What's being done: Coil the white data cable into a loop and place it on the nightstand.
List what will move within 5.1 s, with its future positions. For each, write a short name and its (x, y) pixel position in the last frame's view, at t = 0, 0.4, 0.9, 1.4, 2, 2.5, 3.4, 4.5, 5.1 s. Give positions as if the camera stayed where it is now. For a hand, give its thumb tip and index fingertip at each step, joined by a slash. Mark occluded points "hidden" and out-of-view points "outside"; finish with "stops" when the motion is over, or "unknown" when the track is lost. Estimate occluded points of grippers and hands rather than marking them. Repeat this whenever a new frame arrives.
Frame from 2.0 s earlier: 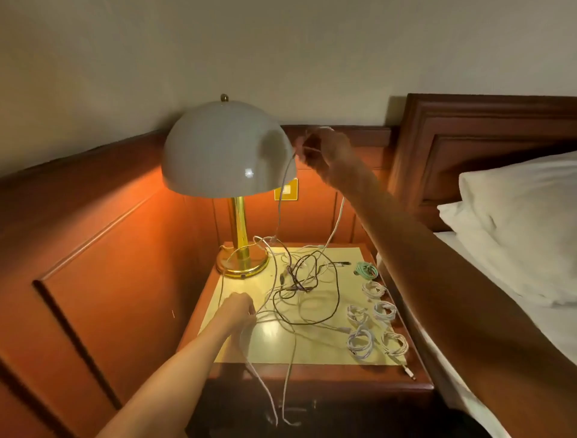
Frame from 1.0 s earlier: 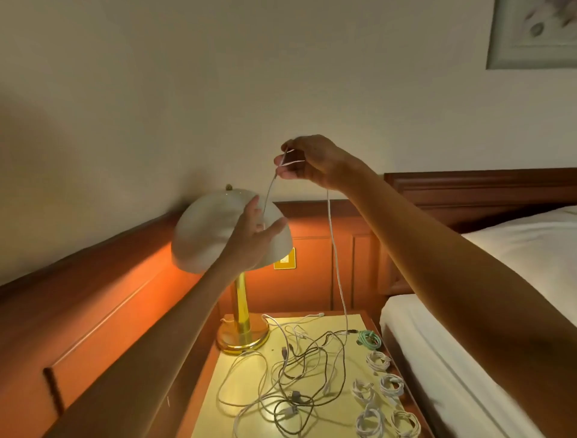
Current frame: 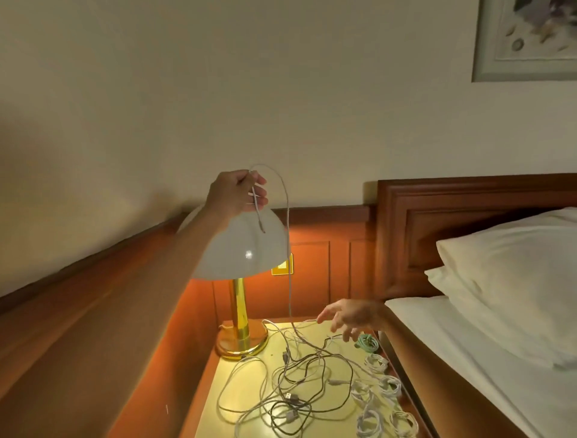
white data cable: (289, 262) (301, 273) (278, 295) (310, 284) (267, 245) (326, 252) (322, 273) (265, 298) (269, 297)
left hand: (254, 174)/(262, 186) (247, 194)/(255, 204) (229, 209)/(239, 218) (219, 213)/(228, 220) (247, 196)/(258, 211) (278, 242)/(292, 252) (294, 281)/(317, 281) (266, 296)/(289, 311) (261, 254)/(270, 261)
right hand: (334, 328)/(321, 319) (353, 370)/(348, 375) (366, 418)/(358, 414) (344, 236)/(345, 236) (323, 289)/(313, 273) (319, 186)/(307, 200) (306, 216)/(296, 223) (270, 278)/(267, 271) (272, 305)/(270, 309)

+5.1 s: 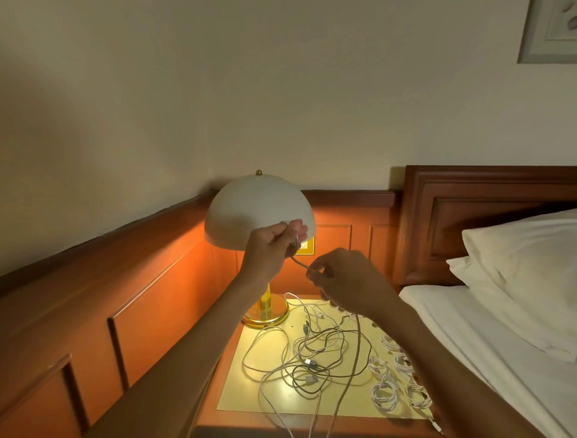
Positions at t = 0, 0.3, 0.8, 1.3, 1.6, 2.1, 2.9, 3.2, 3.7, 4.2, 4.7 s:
white data cable: (304, 264) (309, 278) (289, 261) (315, 274) (297, 277) (311, 242) (301, 234) (305, 248) (326, 269) (315, 269) (325, 259)
left hand: (298, 224)/(305, 232) (313, 267)/(326, 285) (285, 240)/(303, 238) (316, 267)/(318, 284) (302, 261)/(317, 274) (301, 225)/(318, 222) (293, 214)/(317, 211) (303, 233)/(312, 236) (329, 259)/(333, 281) (310, 240)/(311, 266) (318, 247)/(321, 266)
right hand: (307, 270)/(304, 275) (317, 260)/(320, 255) (306, 255)/(301, 264) (310, 273)/(316, 270) (307, 253)/(310, 249) (318, 271)/(305, 276) (326, 223)/(323, 235) (304, 278)/(306, 299) (333, 256)/(329, 244) (327, 252)/(317, 246) (332, 256)/(324, 259)

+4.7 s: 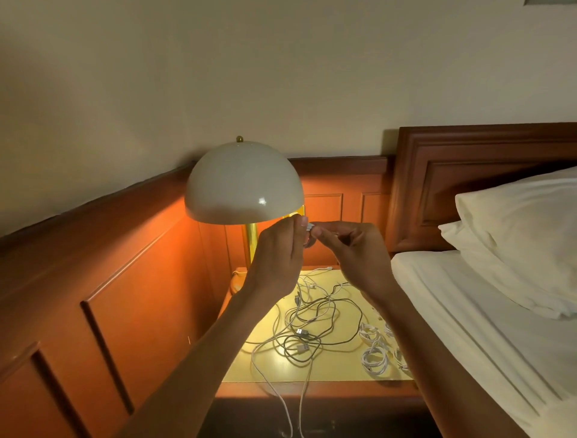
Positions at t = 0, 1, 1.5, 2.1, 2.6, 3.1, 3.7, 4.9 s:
white data cable: (308, 229) (319, 249) (302, 256) (298, 256) (303, 255) (312, 255) (312, 253) (311, 248)
left hand: (301, 217)/(306, 237) (313, 219)/(315, 240) (302, 226)/(290, 252) (295, 230)/(288, 257) (299, 220)/(302, 249) (311, 222)/(311, 247) (309, 223)/(307, 253) (303, 226)/(305, 247)
right hand: (317, 226)/(308, 230) (324, 240)/(312, 241) (303, 258)/(297, 257) (290, 260)/(295, 257) (310, 240)/(304, 230) (329, 253)/(326, 242) (330, 251)/(329, 242) (296, 260)/(309, 247)

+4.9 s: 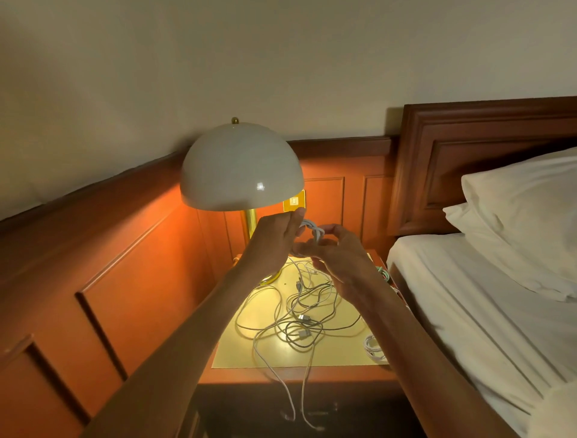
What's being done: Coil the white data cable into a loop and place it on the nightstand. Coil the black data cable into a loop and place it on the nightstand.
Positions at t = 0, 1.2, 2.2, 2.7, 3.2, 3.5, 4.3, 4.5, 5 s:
white data cable: (311, 234) (301, 254) (301, 257) (304, 265) (315, 276) (334, 281) (379, 288) (364, 290) (357, 296)
black data cable: (317, 312) (317, 312) (317, 312) (317, 312) (317, 312) (317, 312) (350, 272) (350, 245) (340, 180)
left hand: (302, 211)/(304, 233) (289, 236)/(288, 240) (306, 254)/(304, 252) (308, 250)/(307, 253) (321, 258)/(319, 271) (328, 255)/(328, 279) (335, 281)/(334, 279) (326, 245)/(325, 242) (312, 187)/(311, 185)
right hand: (295, 247)/(309, 233) (304, 255)/(302, 255) (303, 256)/(293, 278) (306, 259)/(297, 277) (320, 275)/(314, 292) (348, 279)/(350, 277) (387, 286)/(386, 290) (373, 285)/(376, 285) (336, 218)/(362, 197)

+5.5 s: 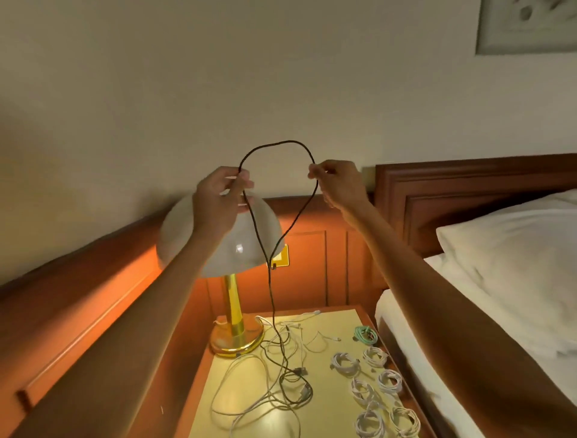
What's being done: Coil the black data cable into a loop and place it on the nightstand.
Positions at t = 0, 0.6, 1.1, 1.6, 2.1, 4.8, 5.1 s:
black data cable: (269, 248) (229, 241) (252, 281) hidden (377, 280) (128, 296) (175, 340)
left hand: (247, 172)/(247, 175) (242, 223)/(253, 212) (160, 138)/(195, 156) (201, 109)/(218, 141) (214, 167)/(226, 182) (181, 229)/(209, 227) (225, 266)/(238, 265)
right hand: (313, 164)/(310, 178) (307, 127)/(300, 141) (303, 73)/(346, 117) (286, 66)/(261, 87) (293, 126)/(295, 101) (229, 276)/(207, 294) (228, 320)/(231, 332)

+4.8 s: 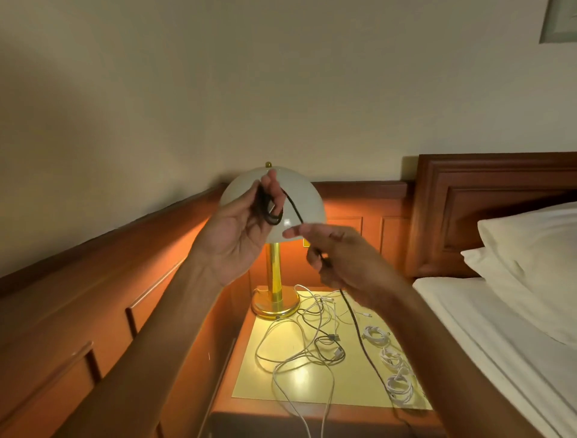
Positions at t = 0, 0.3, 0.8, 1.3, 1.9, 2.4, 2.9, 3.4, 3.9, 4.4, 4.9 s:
black data cable: (273, 208) (292, 246) (282, 232) (317, 293) (300, 251) (321, 290) (319, 264) (315, 267) (326, 275) (335, 280) (347, 292)
left hand: (265, 188)/(283, 190) (294, 222)/(303, 224) (272, 213)/(289, 208) (325, 276)/(332, 297) (300, 238)/(307, 235) (328, 273)/(334, 297) (304, 249)/(305, 262) (309, 248)/(316, 272) (319, 257)/(321, 279) (327, 254)/(330, 274) (340, 269)/(336, 286)
right hand: (305, 225)/(287, 238) (300, 261)/(300, 272) (308, 240)/(295, 248) (326, 281)/(342, 276) (308, 285)/(307, 298) (332, 273)/(333, 265) (335, 250)/(319, 253) (323, 268)/(313, 268) (335, 262)/(327, 269) (339, 263)/(334, 266) (349, 278)/(346, 289)

